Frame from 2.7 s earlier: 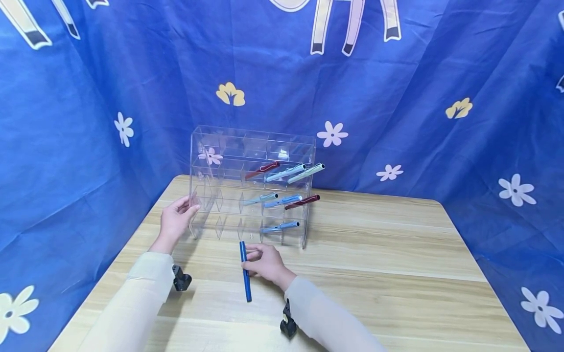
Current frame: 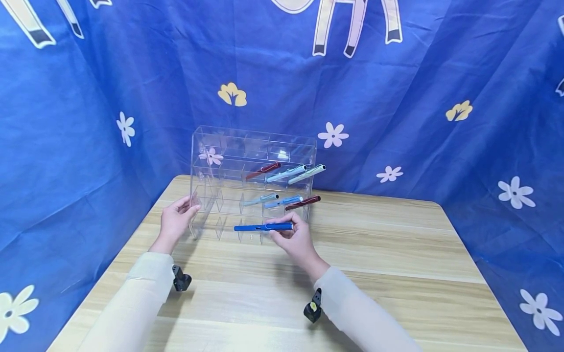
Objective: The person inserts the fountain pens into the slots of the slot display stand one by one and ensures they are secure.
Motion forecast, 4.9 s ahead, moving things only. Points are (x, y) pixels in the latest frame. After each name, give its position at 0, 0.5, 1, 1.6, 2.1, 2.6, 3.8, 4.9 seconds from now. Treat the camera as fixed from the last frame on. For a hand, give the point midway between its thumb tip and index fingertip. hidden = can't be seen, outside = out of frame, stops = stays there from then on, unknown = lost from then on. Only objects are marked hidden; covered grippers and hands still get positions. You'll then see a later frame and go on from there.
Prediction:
dark blue fountain pen: (264, 227) (286, 219) (305, 217) (316, 221) (316, 228) (308, 228) (301, 228) (300, 229)
right hand: (258, 228) (280, 223) (299, 221) (310, 224) (304, 230) (298, 230) (292, 227) (292, 229)

